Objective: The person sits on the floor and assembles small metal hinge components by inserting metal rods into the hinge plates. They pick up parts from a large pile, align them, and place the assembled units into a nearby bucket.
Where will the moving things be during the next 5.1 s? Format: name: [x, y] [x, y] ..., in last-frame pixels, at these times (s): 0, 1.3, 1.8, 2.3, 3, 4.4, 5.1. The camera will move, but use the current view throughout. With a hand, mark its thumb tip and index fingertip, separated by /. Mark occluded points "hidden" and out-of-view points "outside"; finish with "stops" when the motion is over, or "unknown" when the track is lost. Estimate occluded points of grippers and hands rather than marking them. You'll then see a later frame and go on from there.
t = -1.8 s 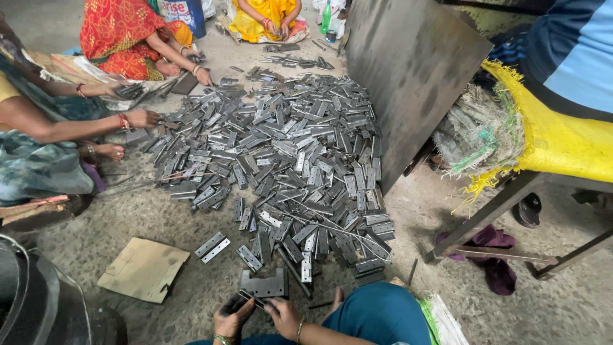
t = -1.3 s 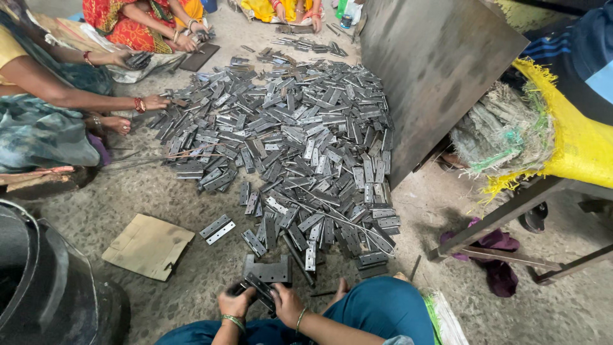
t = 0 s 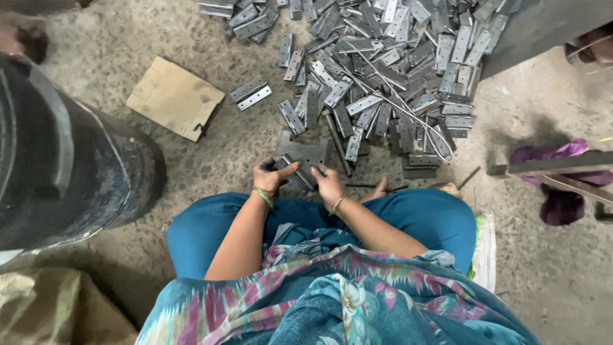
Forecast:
stack of steel hinges: [292, 174] [281, 154] [289, 158] [277, 150] [281, 151] [272, 146] [253, 153]
steel hinge with pin: hidden hidden hidden hidden hidden [387, 119] [330, 139]
left hand: [296, 164]/[288, 159] [273, 141]/[282, 135] [287, 153]/[291, 147] [276, 144]/[274, 137] [278, 144]/[285, 135] [269, 139]/[273, 121] [257, 149]/[253, 129]
right hand: [314, 168]/[310, 167] [406, 134]/[409, 134] [323, 153]/[324, 146] [463, 136]/[475, 133] [459, 130]/[464, 123] [376, 122]/[378, 123] [341, 157]/[331, 137]

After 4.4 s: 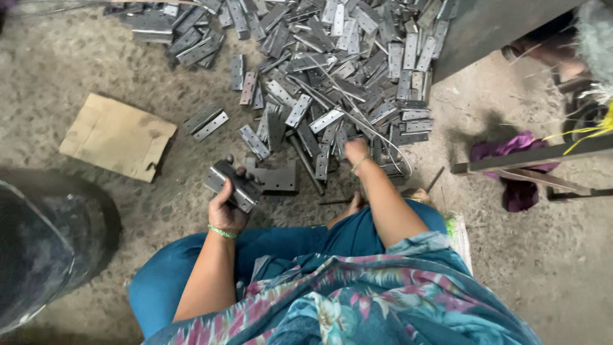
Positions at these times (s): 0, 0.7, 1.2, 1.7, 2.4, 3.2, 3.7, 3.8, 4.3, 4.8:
stack of steel hinges: [233, 186] [213, 197] [214, 199] [214, 198] [224, 194] [222, 191] [231, 190] [234, 190] [232, 192] [240, 190]
steel hinge with pin: [347, 137] [294, 163] [303, 146] [287, 164] [295, 176] [288, 170] [278, 176] [275, 180] [272, 181] [278, 183]
left hand: [228, 180]/[231, 160] [216, 194]/[210, 172] [215, 193]/[208, 170] [215, 191]/[209, 171] [231, 192]/[224, 173] [243, 193]/[233, 183] [253, 193]/[233, 181] [258, 193]/[236, 180] [258, 196]/[236, 180] [259, 198]/[243, 179]
right hand: [337, 141]/[339, 142] [307, 180]/[295, 162] [312, 163]/[318, 150] [297, 182]/[293, 164] [296, 182]/[291, 183] [293, 185]/[295, 185] [285, 190]/[285, 191] [276, 198]/[277, 193] [276, 196]/[274, 192] [286, 185]/[281, 189]

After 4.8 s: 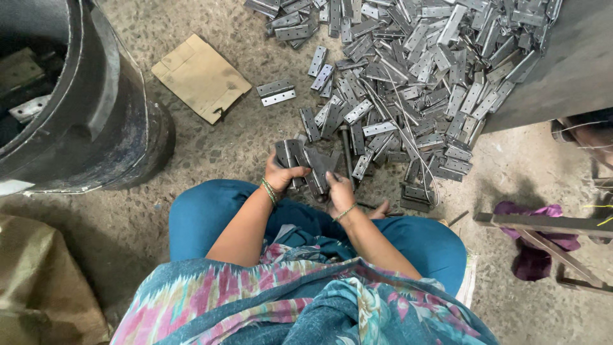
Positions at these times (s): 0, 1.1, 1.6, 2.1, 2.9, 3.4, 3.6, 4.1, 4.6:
stack of steel hinges: [292, 159] [289, 154] [281, 150] [279, 155] [281, 154] [288, 154] [290, 153] [299, 157] [298, 158]
steel hinge with pin: [362, 165] [367, 168] [364, 156] [334, 163] [334, 164] [336, 151] [312, 152] [319, 157] [323, 158]
left hand: [306, 172]/[297, 151] [295, 156]/[295, 143] [285, 149]/[288, 140] [278, 150]/[283, 141] [288, 155]/[285, 148] [294, 157]/[292, 145] [297, 158]/[295, 145] [312, 166]/[306, 149] [307, 165]/[305, 146]
right hand: [327, 173]/[321, 175] [360, 170]/[376, 171] [375, 166]/[365, 168] [335, 175]/[329, 175] [332, 177]/[332, 179] [338, 162]/[336, 163] [323, 171]/[328, 158] [325, 177]/[326, 165] [338, 161]/[338, 162]

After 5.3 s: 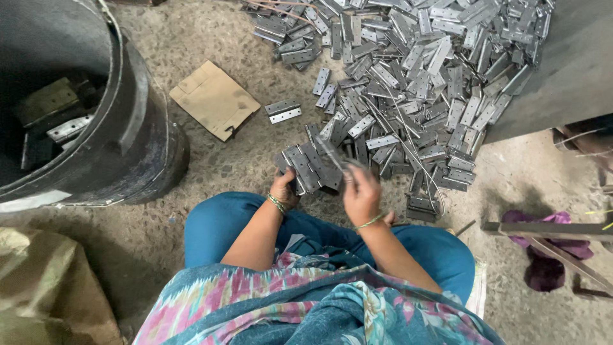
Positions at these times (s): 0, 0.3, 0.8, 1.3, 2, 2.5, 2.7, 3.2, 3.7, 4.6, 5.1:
stack of steel hinges: [302, 168] [307, 168] [329, 179] [327, 167] [321, 168] stops
steel hinge with pin: [330, 154] [321, 164] hidden hidden hidden hidden hidden hidden hidden hidden hidden
long thick steel bolt: [354, 163] [354, 163] [354, 163] [354, 163] [354, 163] [354, 163] [354, 163] [356, 159] [335, 175] [326, 175] [339, 168]
left hand: [293, 169]/[295, 158] [307, 178]/[306, 167] [339, 194]/[335, 178] [327, 174]/[323, 154] [327, 178]/[320, 157] stops
right hand: [348, 175]/[349, 167] [316, 186]/[329, 161] [340, 197]/[343, 172] [333, 178]/[346, 151] [332, 180]/[336, 155] [335, 183]/[333, 160] [344, 182]/[348, 161] [357, 175]/[361, 179] [342, 191]/[344, 195] [337, 192]/[341, 195] [345, 190]/[347, 193]

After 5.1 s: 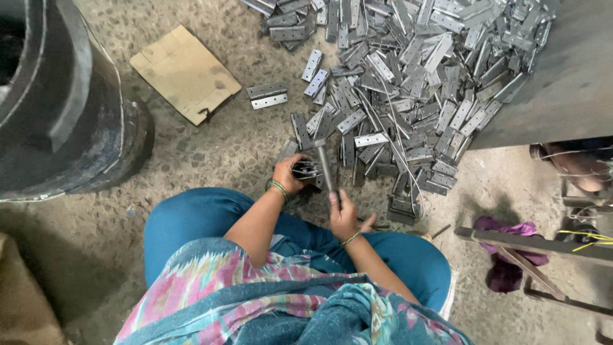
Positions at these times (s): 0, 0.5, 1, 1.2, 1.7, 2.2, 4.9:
stack of steel hinges: [306, 171] [302, 164] [293, 151] [280, 142] [147, 94] hidden hidden
long thick steel bolt: [327, 172] [322, 162] [339, 153] [339, 153] [337, 160] stops
left hand: [311, 179]/[307, 159] [311, 173]/[300, 150] [296, 151]/[287, 146] [273, 136]/[278, 128] [128, 120]/[111, 97] outside outside
right hand: [329, 194]/[330, 196] [328, 183]/[336, 178] [336, 167]/[350, 157] [332, 170]/[342, 162] [325, 173]/[330, 165] [361, 166]/[367, 154] [338, 153]/[329, 153]

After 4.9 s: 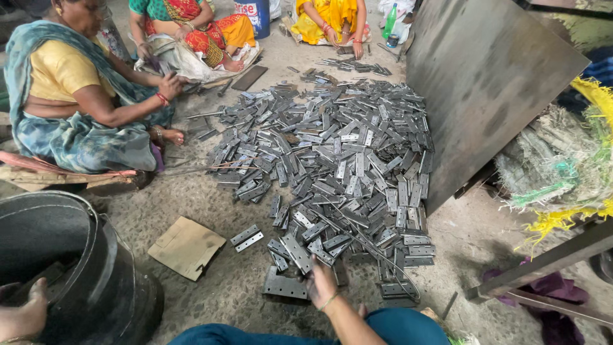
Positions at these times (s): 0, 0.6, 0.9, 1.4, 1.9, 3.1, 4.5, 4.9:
steel hinge with pin: [298, 254] [301, 289] [297, 282] [295, 283] [299, 282] [286, 292] [272, 288] [255, 287]
steel hinge with pin: hidden hidden hidden hidden hidden hidden [364, 254] [335, 259]
left hand: [38, 275]/[14, 286] [39, 280]/[16, 290] [35, 279]/[9, 293] [34, 283]/[11, 294] [110, 278]/[95, 275] [277, 302]/[274, 293] [264, 281]/[264, 280] [249, 280]/[257, 270]
right hand: [309, 260]/[303, 264] [292, 293]/[293, 295] [293, 296]/[301, 293] [294, 282]/[295, 286] [295, 288]/[304, 290] [299, 291]/[298, 295] [365, 262]/[367, 249] [341, 251]/[336, 250]

